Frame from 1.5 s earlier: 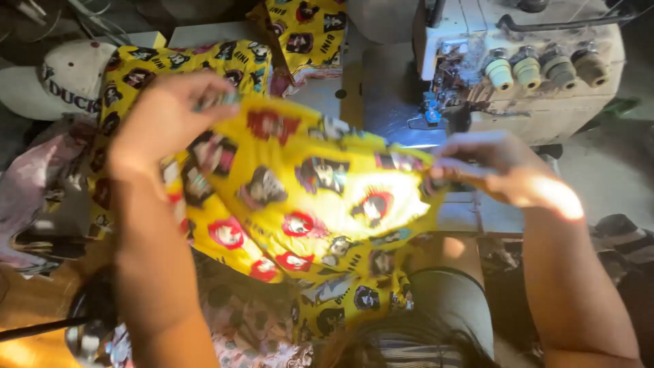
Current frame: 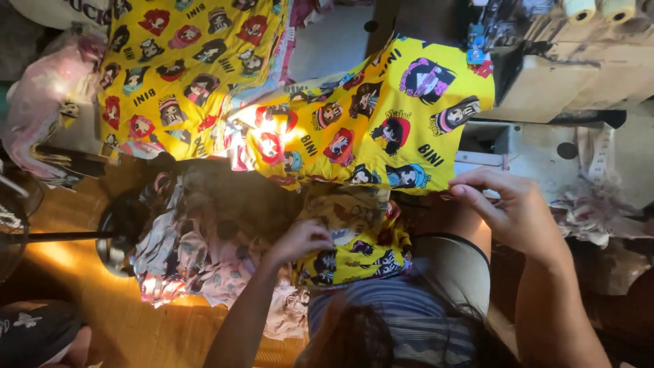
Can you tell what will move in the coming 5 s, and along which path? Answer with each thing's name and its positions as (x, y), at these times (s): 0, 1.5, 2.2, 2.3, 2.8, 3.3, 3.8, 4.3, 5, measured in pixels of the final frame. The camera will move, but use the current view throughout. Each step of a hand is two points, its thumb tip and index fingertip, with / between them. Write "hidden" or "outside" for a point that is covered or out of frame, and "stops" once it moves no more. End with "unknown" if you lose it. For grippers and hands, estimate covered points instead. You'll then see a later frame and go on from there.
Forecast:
yellow cartoon-print shirt body fabric: (363, 128) (430, 85) (430, 85) (430, 85) (430, 85) (430, 85) (430, 85) (380, 78) (367, 104)
yellow cartoon-print fabric panel: (345, 220) (357, 177) (324, 146) (329, 157) (367, 149) (376, 145) (389, 141) (382, 116) hidden
left hand: (332, 245)/(333, 245) (312, 168)/(313, 158) outside/(20, 54) outside/(39, 28) (441, 98)/(452, 82) (451, 89)/(447, 89) (464, 46)/(457, 44) (461, 92)/(459, 61) (415, 118)/(396, 103)
right hand: (459, 193)/(451, 188) (397, 124)/(384, 110) (619, 114)/(612, 111) (610, 176)/(590, 179) (460, 110)/(456, 131) (473, 111)/(470, 124) (473, 105)/(482, 99) (474, 122)/(469, 126) (470, 100)/(451, 111)

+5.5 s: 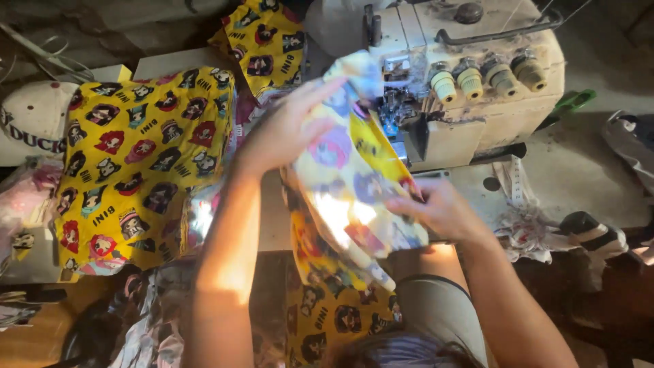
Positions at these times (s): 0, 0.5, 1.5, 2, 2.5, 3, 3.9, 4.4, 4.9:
yellow cartoon-print shirt body fabric: (342, 184) (339, 195) (341, 195) (341, 177) (336, 180) (334, 205) (344, 228) (356, 218) (223, 265)
left hand: (334, 118)/(347, 82) (381, 146)/(377, 145) (388, 151)/(383, 148) (392, 159)/(390, 147) (383, 155)/(379, 125) (326, 142)/(312, 122) (345, 259)/(347, 250) (345, 280)/(325, 266) (68, 252)/(54, 250)
right hand: (390, 210)/(410, 215) (390, 187)/(393, 191) (405, 176)/(408, 179) (406, 178)/(406, 187) (395, 165)/(399, 185) (399, 150)/(394, 174) (496, 141)/(482, 140) (496, 131)/(478, 132) (405, 346)/(388, 344)

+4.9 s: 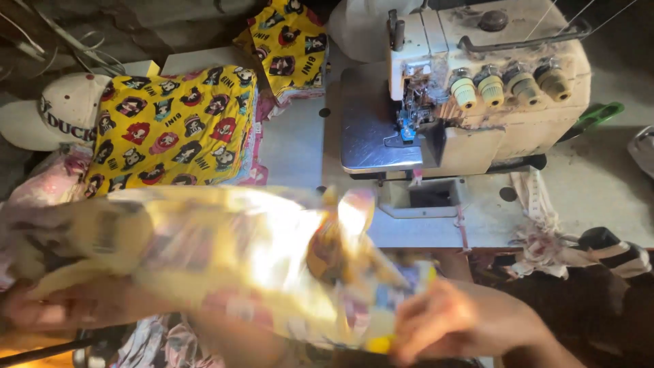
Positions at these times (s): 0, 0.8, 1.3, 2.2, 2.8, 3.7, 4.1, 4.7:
yellow cartoon-print shirt body fabric: (235, 261) (371, 211) (366, 201) (365, 194) (356, 223) (369, 215) (356, 205) (356, 202)
small yellow cartoon-print sleeve piece: (286, 49) (286, 49) (286, 49) (287, 114) (385, 203) (371, 154) (370, 151) (377, 153)
left hand: (92, 238)/(80, 235) (381, 121)/(382, 126) (340, 92)/(340, 81) (292, 104)/(302, 108) (406, 143)/(406, 137) (333, 154)/(346, 163) (367, 194)/(349, 147) (380, 220)/(377, 201)
right hand: (406, 354)/(390, 351) (459, 294)/(447, 290) (466, 292)/(461, 282) (428, 252)/(430, 212) (414, 220)/(429, 237) (418, 208)/(413, 200) (412, 195)/(425, 180) (411, 200)/(414, 205)

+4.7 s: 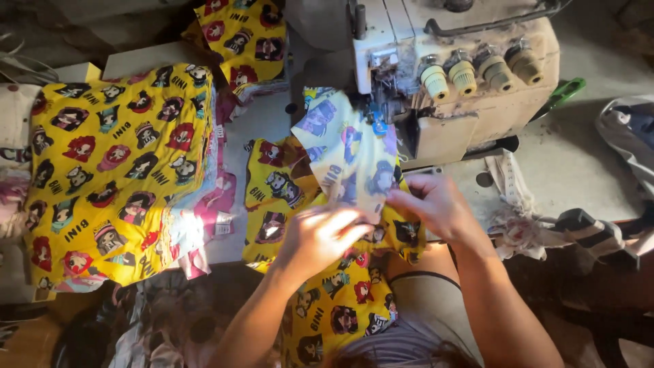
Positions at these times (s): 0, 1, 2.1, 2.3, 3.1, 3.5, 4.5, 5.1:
yellow cartoon-print shirt body fabric: (332, 204) (305, 199) (336, 224) (354, 229) (340, 212) (332, 186) (332, 186) (335, 208)
small yellow cartoon-print sleeve piece: (347, 153) (332, 122) hidden hidden hidden hidden hidden hidden
small yellow cartoon-print sleeve piece: (243, 43) (243, 43) (243, 43) (243, 43) (243, 43) (236, 25) (313, 339) (363, 195)
left hand: (358, 222)/(353, 203) (382, 169)/(376, 165) (385, 271)/(389, 262) (316, 283)/(316, 278) (341, 116)/(346, 110) (262, 93)/(265, 76) (306, 265)/(317, 254) (370, 131)/(362, 111)
right hand: (388, 197)/(392, 201) (356, 204)/(352, 206) (339, 193)/(330, 175) (301, 221)/(283, 214) (401, 229)/(403, 192) (426, 192)/(429, 170) (350, 330)/(355, 314) (395, 219)/(407, 222)

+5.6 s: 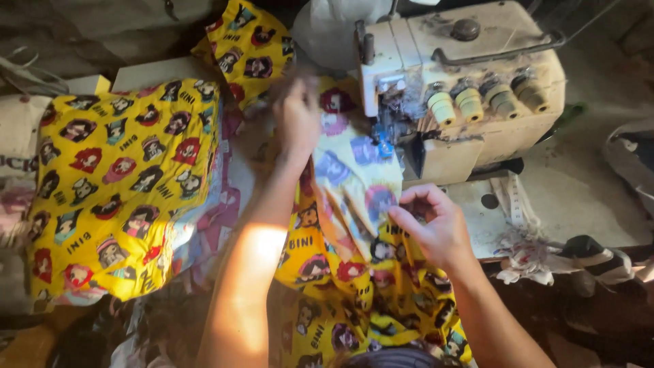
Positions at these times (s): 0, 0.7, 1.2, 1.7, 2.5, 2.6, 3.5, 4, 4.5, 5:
yellow cartoon-print shirt body fabric: (347, 240) (326, 236) (300, 228) (323, 234) (316, 224) (303, 224) (359, 268) (354, 266) (459, 238) (409, 318)
small yellow cartoon-print sleeve piece: (356, 179) (339, 156) (348, 183) (340, 164) (328, 123) (328, 144) hidden hidden hidden hidden
left hand: (326, 97)/(323, 91) (340, 202)/(342, 184) (345, 248)/(343, 228) (337, 200)/(339, 198) (363, 148)/(362, 144) (356, 174)/(352, 168) (191, 190)/(180, 171) (308, 214)/(310, 212) (305, 223)/(288, 213) (258, 175)/(269, 169)
right hand: (389, 212)/(398, 202) (387, 214)/(393, 202) (394, 220)/(397, 222) (385, 241)/(393, 252) (370, 218)/(363, 200) (393, 195)/(378, 192) (538, 216)/(530, 149) (412, 236)/(407, 218) unknown

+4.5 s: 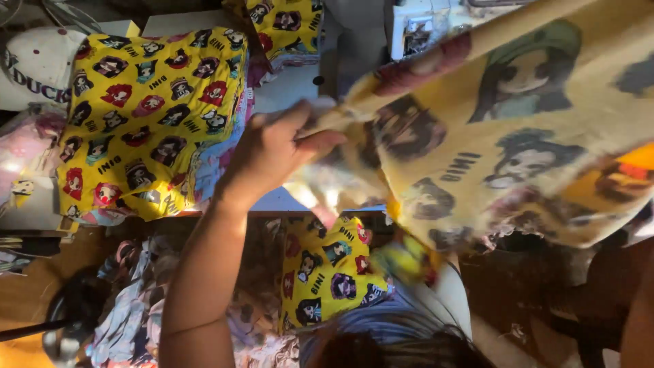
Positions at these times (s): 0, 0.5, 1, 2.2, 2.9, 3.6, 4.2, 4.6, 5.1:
yellow cartoon-print shirt body fabric: (470, 153) (422, 207) (340, 238) (379, 173) (348, 183) (349, 172) (352, 171) (349, 163) (335, 122)
left hand: (333, 137)/(319, 128) (287, 107)/(299, 100) (313, 159)/(311, 147) (346, 79)/(345, 66) (273, 192)/(254, 160) (286, 189)/(264, 146) (301, 204)/(285, 162) (294, 185)/(278, 150) (378, 142)/(389, 130)

